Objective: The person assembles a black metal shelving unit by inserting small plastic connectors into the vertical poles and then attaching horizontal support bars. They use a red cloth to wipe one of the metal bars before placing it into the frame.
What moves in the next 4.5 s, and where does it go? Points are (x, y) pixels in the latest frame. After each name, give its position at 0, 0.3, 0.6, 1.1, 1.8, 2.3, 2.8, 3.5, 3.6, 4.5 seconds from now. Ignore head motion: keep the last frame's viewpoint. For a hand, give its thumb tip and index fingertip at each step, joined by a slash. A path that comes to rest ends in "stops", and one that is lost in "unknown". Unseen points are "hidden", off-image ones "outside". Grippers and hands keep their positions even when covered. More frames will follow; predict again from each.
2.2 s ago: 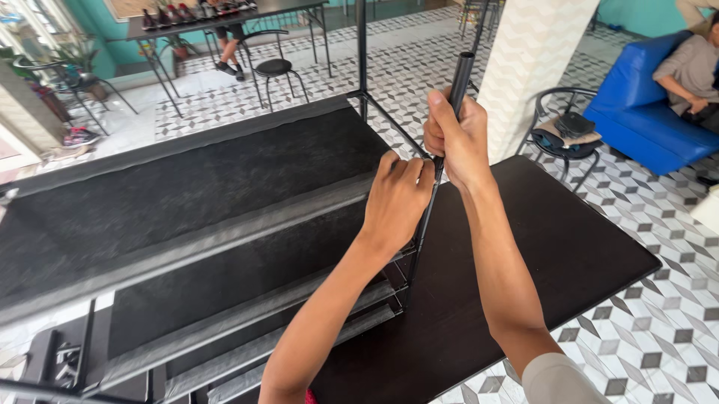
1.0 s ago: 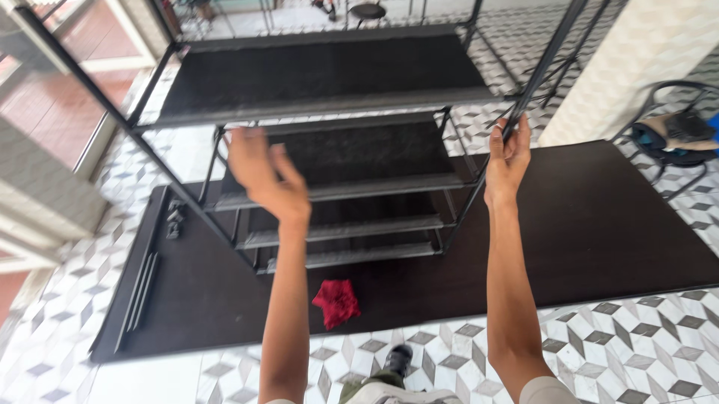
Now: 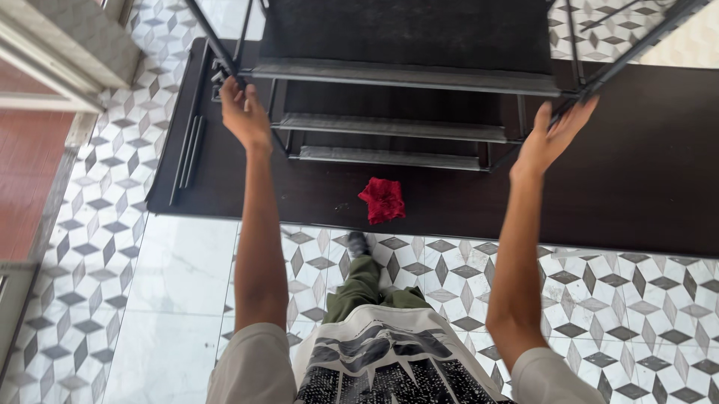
left hand: (248, 77)/(230, 65) (277, 124)/(263, 112) (294, 169)/(294, 165) (263, 194)/(269, 191) (235, 213)/(242, 211) (199, 220)/(209, 221) (186, 209)/(196, 210) (176, 183)/(184, 185) (177, 180)/(185, 182) (195, 160)/(196, 158)
right hand: (542, 102)/(600, 92) (454, 155)/(484, 151) (389, 175)/(408, 168) (310, 193)/(306, 194) (256, 216)/(257, 218) (235, 213)/(234, 213) (219, 194)/(218, 195) (216, 164)/(215, 166) (218, 164)/(216, 165) (232, 128)/(234, 125)

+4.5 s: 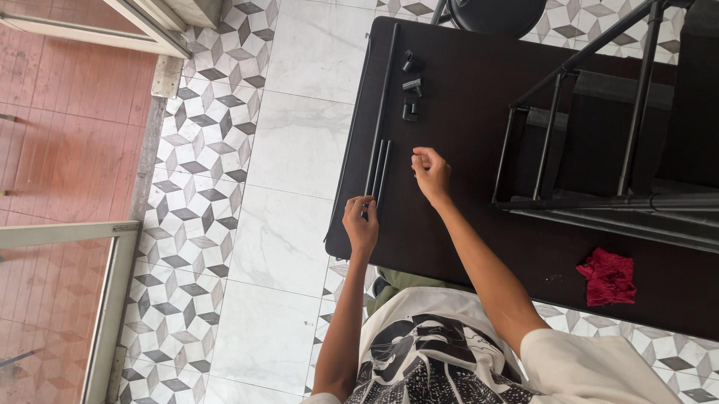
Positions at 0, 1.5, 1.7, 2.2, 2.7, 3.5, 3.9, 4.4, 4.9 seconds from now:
black plastic corner connector: (412, 85) (412, 85) (412, 85) (412, 95) (419, 115) (473, 201) (496, 251) (641, 313) outside
black plastic corner connector: (410, 112) (411, 127) (412, 128) (427, 119) stops
left hand: (372, 201)/(372, 198) (374, 198)/(368, 187) (373, 198)/(367, 187) (364, 200)/(357, 190) (388, 171)/(383, 150) (464, 208)/(476, 193) (482, 248)/(511, 243) (616, 313)/(657, 296) outside
right hand: (413, 155)/(413, 148) (409, 133)/(412, 121) (406, 128)/(419, 110) (413, 95)/(415, 79) (422, 120)/(425, 104) (472, 211)/(475, 186) (498, 262)/(501, 234) (662, 337)/(673, 322) outside

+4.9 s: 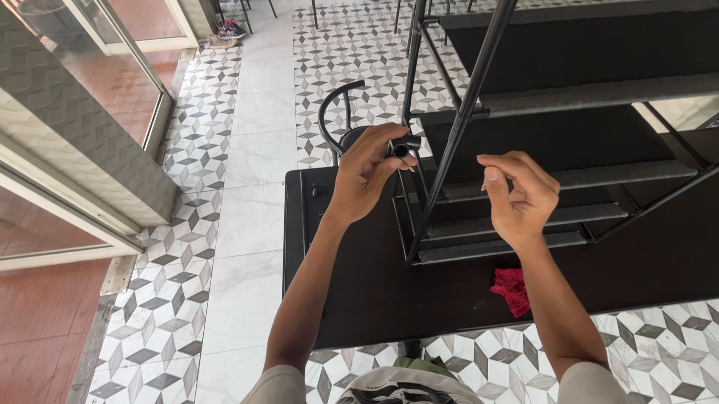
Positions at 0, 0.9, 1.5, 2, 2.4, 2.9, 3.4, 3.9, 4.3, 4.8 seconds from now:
black plastic corner connector: (404, 146) (429, 18) outside outside outside outside outside outside outside outside
left hand: (398, 158)/(404, 132) (427, 35)/(428, 3) outside outside outside outside outside outside outside outside
right hand: (486, 166)/(484, 158) outside/(540, 1) outside outside outside outside outside outside outside outside

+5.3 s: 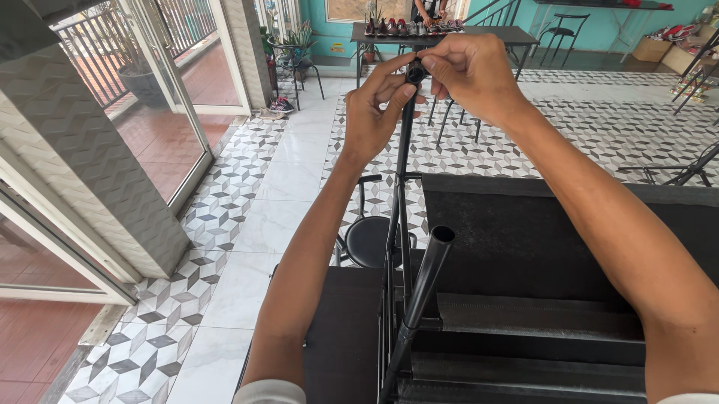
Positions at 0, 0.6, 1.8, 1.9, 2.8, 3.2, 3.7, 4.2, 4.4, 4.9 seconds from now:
black plastic corner connector: (416, 72) (423, 67) (439, 70) (438, 68) (439, 66) (443, 63) (436, 60) hidden hidden hidden
left hand: (414, 86)/(413, 55) (422, 85)/(418, 53) (435, 88)/(431, 59) (437, 88)/(443, 72) (440, 88)/(445, 89) (442, 84)/(450, 82) (430, 103)/(423, 80) (403, 164)/(410, 154) (395, 211)/(404, 203) (313, 298)/(322, 291)
right hand: (427, 61)/(422, 62) (432, 58)/(428, 61) (431, 85)/(440, 55) (427, 85)/(438, 53) (435, 81)/(437, 51) (432, 82)/(441, 48) (452, 113)/(460, 71) (482, 222)/(478, 191) (416, 307)/(439, 275) (316, 336)/(320, 320)

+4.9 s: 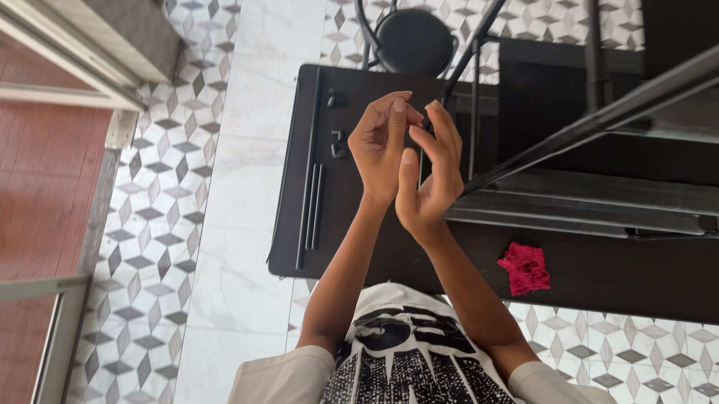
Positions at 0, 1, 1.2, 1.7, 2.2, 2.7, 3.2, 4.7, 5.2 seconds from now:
black plastic corner connector: (334, 99) (334, 99) (334, 99) (322, 109) (326, 113) (338, 132) (353, 161) (461, 242) (541, 229)
left hand: (400, 104)/(409, 94) (315, 149)/(320, 147) (314, 146)/(317, 144) (311, 108)/(308, 91) (311, 102)/(317, 89) (321, 128)/(316, 123) (341, 169)/(330, 147) (482, 280)/(487, 265) (588, 276)/(594, 258)
right hand: (410, 150)/(416, 131) (327, 152)/(330, 148) (326, 150)/(330, 146) (313, 158)/(317, 145) (330, 145)/(333, 144) (334, 119)/(327, 115) (345, 162)/(341, 153) (485, 284)/(492, 267) (581, 273)/(591, 256)

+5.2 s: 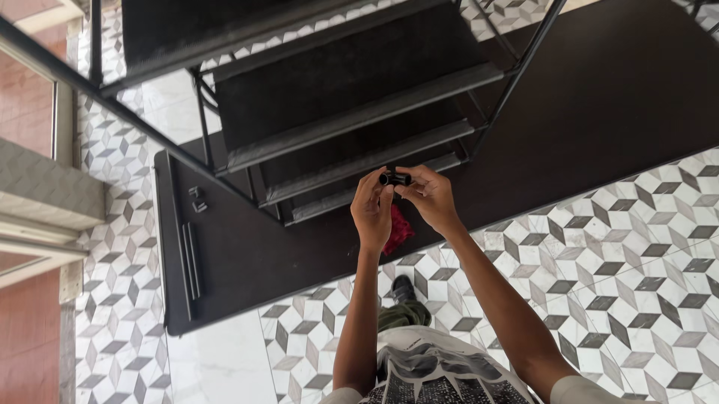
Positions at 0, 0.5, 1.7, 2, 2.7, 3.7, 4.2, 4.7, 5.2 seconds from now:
black plastic corner connector: (394, 178) (412, 95) outside outside outside outside outside outside outside
left hand: (392, 187)/(386, 171) (410, 102)/(401, 81) outside outside outside outside outside outside outside
right hand: (398, 189)/(397, 172) (414, 109)/(414, 85) outside outside outside outside outside outside outside

